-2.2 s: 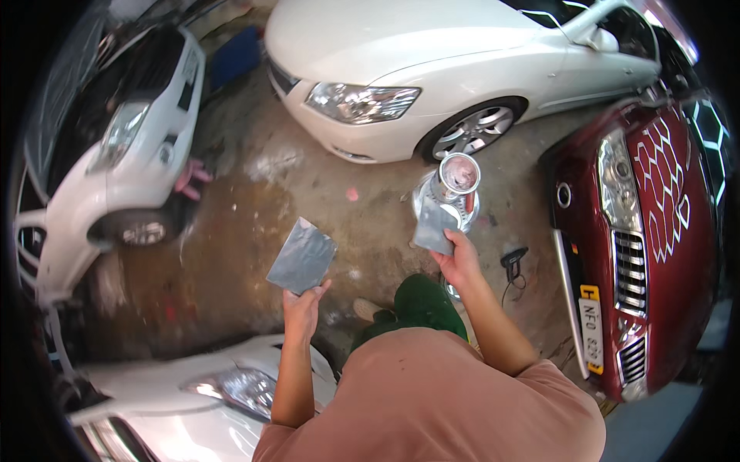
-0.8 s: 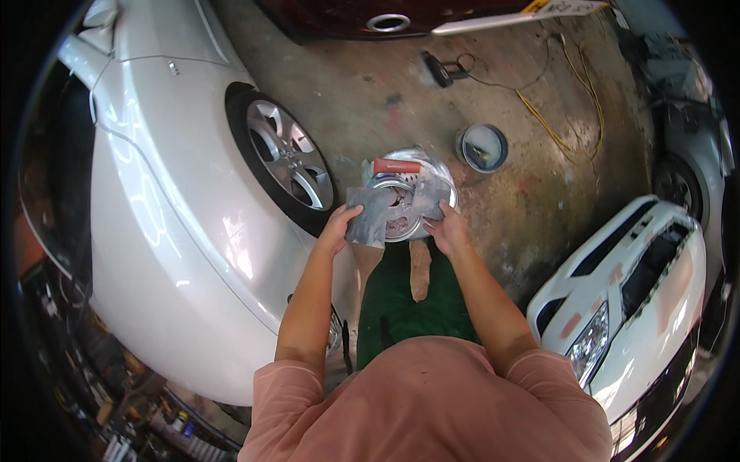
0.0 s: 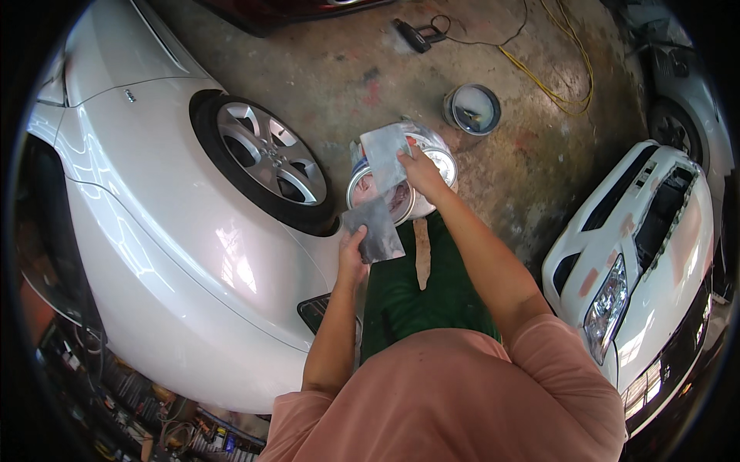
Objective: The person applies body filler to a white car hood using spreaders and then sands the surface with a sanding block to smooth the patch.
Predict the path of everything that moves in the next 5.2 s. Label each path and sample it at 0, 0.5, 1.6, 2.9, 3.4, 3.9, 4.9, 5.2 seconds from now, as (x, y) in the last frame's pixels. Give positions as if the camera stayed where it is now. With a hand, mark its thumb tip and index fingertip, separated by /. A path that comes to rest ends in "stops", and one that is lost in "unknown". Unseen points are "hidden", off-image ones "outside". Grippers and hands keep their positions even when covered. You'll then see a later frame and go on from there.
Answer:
dark metal spreader: (375, 230) (382, 254) (399, 252) (379, 264) (368, 202) (434, 196) (585, 368) (574, 375)
light metal spreader: (387, 156) (402, 140) hidden (403, 204) (447, 234) (458, 246) (606, 369) (597, 371)
left hand: (363, 227)/(367, 216) (374, 246)/(378, 235) (395, 259)/(383, 255) (372, 266)/(368, 257) (350, 196)/(355, 194) (411, 192)/(425, 186) (584, 371)/(595, 349) (574, 375)/(584, 357)
right hand: (398, 151)/(402, 150) (417, 141)/(415, 142) (403, 189)/(404, 186) (410, 204)/(411, 195) (461, 236)/(458, 219) (474, 264)/(471, 233) (594, 366)/(609, 379) (589, 371)/(597, 380)

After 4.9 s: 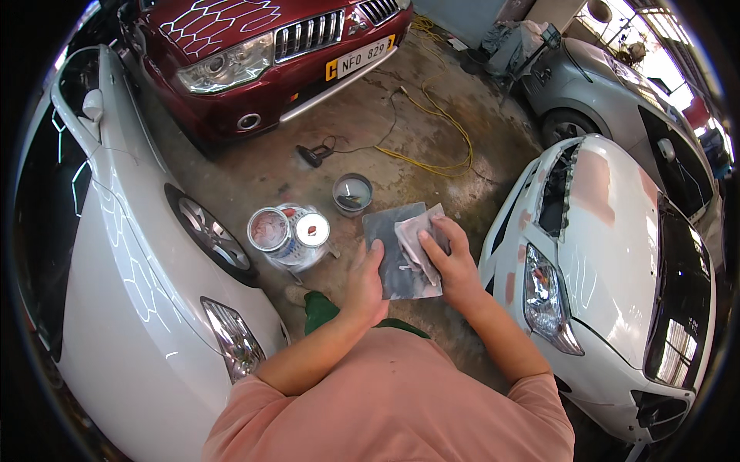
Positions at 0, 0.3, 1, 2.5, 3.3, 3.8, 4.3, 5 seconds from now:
dark metal spreader: (395, 253) (396, 270) (360, 256) (381, 260) (396, 232) (390, 245) (398, 256) (397, 244)
light metal spreader: (422, 241) (430, 260) (437, 264) (454, 215) (405, 287) (425, 280) (456, 229) (440, 277)
left hand: (377, 242)/(389, 229) (378, 258)/(391, 247) (343, 230)/(356, 223) (358, 249)/(365, 234) (384, 225)/(383, 216) (377, 239)/(385, 230) (385, 246)/(387, 239) (383, 238)/(381, 224)
right hand: (427, 260)/(418, 236) (438, 277)/(422, 258) (454, 278)/(450, 275) (467, 234)/(460, 210) (422, 301)/(404, 289) (420, 296)/(417, 275) (446, 257)/(449, 227) (436, 289)/(434, 264)

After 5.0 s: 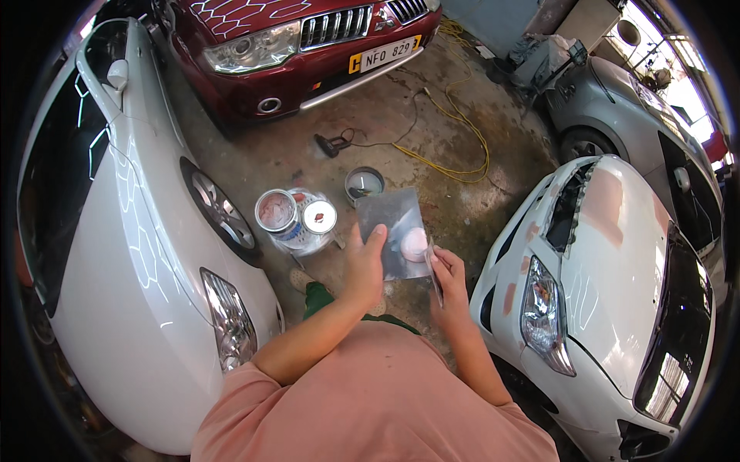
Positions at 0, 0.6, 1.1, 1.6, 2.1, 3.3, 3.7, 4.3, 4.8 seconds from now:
dark metal spreader: (393, 233) (393, 223) (375, 235) (321, 262) (242, 254) (217, 234) (255, 225) (273, 189) (304, 176)
light metal spreader: (434, 273) (408, 277) (415, 264) (392, 238) (290, 220) (285, 224) (286, 213) (270, 183) (335, 169)
left hand: (380, 225)/(380, 213) (380, 226)/(376, 211) (366, 229)/(366, 219) (303, 253)/(313, 249) (229, 251)/(236, 249) (208, 232)/(214, 232) (248, 219)/(252, 223) (263, 185)/(272, 183) (286, 168)/(302, 164)
right hand: (428, 284)/(428, 257) (414, 298)/(398, 283) (412, 283)/(405, 263) (396, 241)/(395, 235) (295, 218)/(299, 212) (286, 220)/(291, 220) (286, 206)/(293, 204) (279, 185)/(278, 177) (353, 186)/(336, 164)

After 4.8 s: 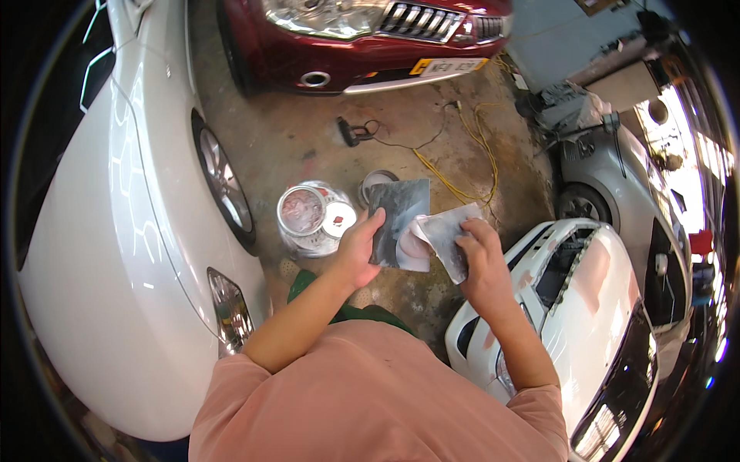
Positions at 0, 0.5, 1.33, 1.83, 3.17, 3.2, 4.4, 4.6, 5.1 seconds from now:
dark metal spreader: (399, 223) (461, 309) (479, 288) (469, 289) (450, 283) (446, 279) (301, 294) (306, 294) (312, 321)
light metal spreader: (450, 239) (488, 321) (481, 323) (503, 340) (478, 305) (475, 307) (422, 271) (410, 260) (362, 236)
left hand: (381, 208)/(395, 204) (456, 298)/(461, 289) (473, 297)/(468, 277) (463, 282)/(459, 265) (448, 277)/(440, 255) (442, 274)/(434, 252) (284, 295)/(290, 282) (292, 289)/(299, 280) (307, 313)/(311, 313)
right hand: (459, 260)/(460, 241) (487, 337)/(483, 326) (485, 338)/(478, 329) (484, 351)/(501, 345) (470, 326)/(474, 310) (470, 323)/(471, 308) (455, 263)/(421, 255) (455, 248)/(412, 243) (355, 244)/(364, 233)

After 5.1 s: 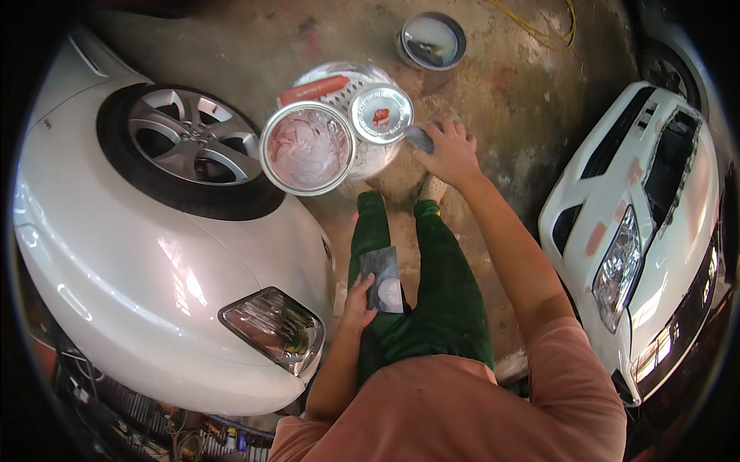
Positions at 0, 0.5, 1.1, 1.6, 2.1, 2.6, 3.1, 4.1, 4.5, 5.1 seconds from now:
dark metal spreader: (382, 280) (374, 262) (364, 262) (363, 262) (362, 259) (370, 258) (600, 310) (655, 363) (643, 378) (660, 384)
light metal spreader: (425, 136) (412, 150) (403, 143) (401, 141) (395, 147) (481, 216) (645, 339) (612, 437) (623, 412) (594, 413)
left hand: (371, 273)/(377, 264) (362, 260)/(362, 248) (353, 260)/(355, 252) (351, 259)/(353, 252) (353, 258)/(354, 248) (354, 256)/(355, 239) (599, 327)/(601, 273) (657, 380)/(667, 334) (645, 392)/(667, 344) (659, 398)/(673, 367)
right hand: (418, 155)/(426, 128) (392, 164)/(402, 141) (376, 154)/(387, 135) (374, 149)/(385, 131) (373, 160)/(381, 141) (517, 215)/(476, 196) (628, 348)/(627, 372) (572, 440)/outside (592, 421)/(604, 431) (568, 425)/(577, 428)

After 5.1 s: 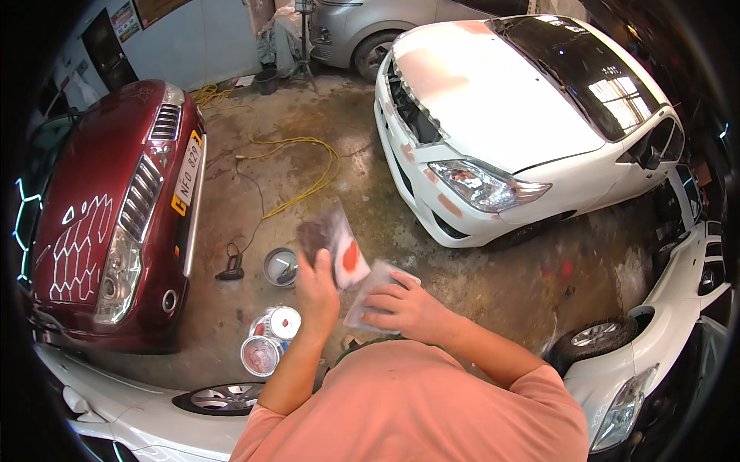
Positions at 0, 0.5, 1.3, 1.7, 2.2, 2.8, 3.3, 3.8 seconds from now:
dark metal spreader: (334, 246) (359, 266) (353, 244) (355, 267) (361, 255) (359, 244) (362, 257) (363, 240)
light metal spreader: (382, 297) (431, 258) (406, 294) (425, 256) (422, 264) (401, 286) (436, 250) (406, 289)
left hand: (324, 253)/(322, 238) (347, 264)/(342, 247) (345, 249)/(335, 231) (345, 265)/(342, 246) (352, 257)/(351, 238) (350, 249)/(344, 231) (351, 256)/(347, 237) (358, 247)/(353, 227)
right hand: (387, 321)/(364, 318) (434, 274)/(419, 261) (408, 313)/(389, 309) (428, 285)/(412, 270) (434, 287)/(412, 283) (409, 312)/(392, 301) (436, 278)/(414, 269) (415, 312)/(396, 309)

